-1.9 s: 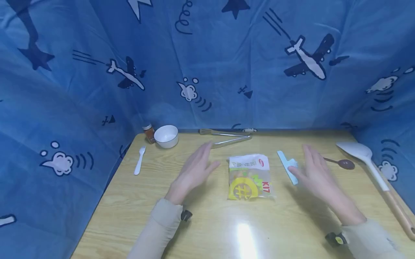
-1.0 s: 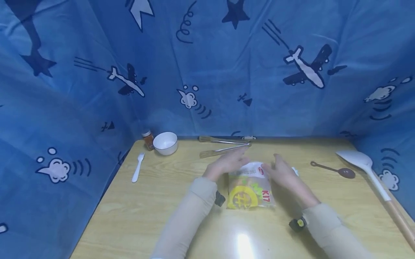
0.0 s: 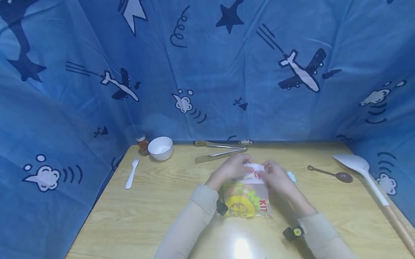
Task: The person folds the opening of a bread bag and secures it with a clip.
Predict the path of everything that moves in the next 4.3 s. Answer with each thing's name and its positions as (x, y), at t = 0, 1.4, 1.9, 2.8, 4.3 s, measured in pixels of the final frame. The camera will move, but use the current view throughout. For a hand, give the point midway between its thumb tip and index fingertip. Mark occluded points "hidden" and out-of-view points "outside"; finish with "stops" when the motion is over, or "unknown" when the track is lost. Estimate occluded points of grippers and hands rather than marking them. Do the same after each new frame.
yellow and white plastic bread bag: (247, 192) (252, 177) stops
left hand: (251, 165) (245, 154) (248, 153) (250, 154) (250, 157)
right hand: (257, 169) (260, 158) (263, 158) (261, 158) (259, 157)

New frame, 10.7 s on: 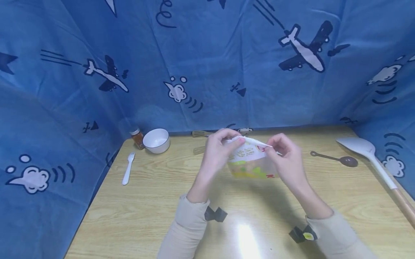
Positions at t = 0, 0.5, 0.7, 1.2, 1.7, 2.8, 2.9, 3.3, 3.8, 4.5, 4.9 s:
yellow and white plastic bread bag: (252, 159) (245, 156) (243, 156) (244, 156) (245, 157) (244, 157) (244, 158) (243, 158) (244, 161) (247, 164) (248, 166)
light blue bag clip: (288, 169) (288, 169) (288, 169) (289, 168) (287, 170) (279, 148) (278, 148) (273, 148) (268, 153) (267, 154) (265, 154)
right hand: (264, 146) (269, 143) (280, 143) (289, 157) (286, 163) (280, 144) (280, 144) (277, 146) (272, 151) (269, 151) (267, 151)

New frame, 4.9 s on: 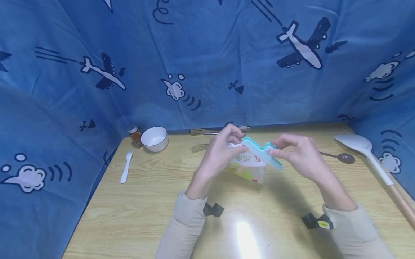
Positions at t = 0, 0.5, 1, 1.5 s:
light blue bag clip: (263, 152) (261, 151) (257, 144) (256, 140)
left hand: (243, 143) (245, 142) (241, 139) (237, 134)
right hand: (265, 149) (263, 147) (259, 144) (254, 147)

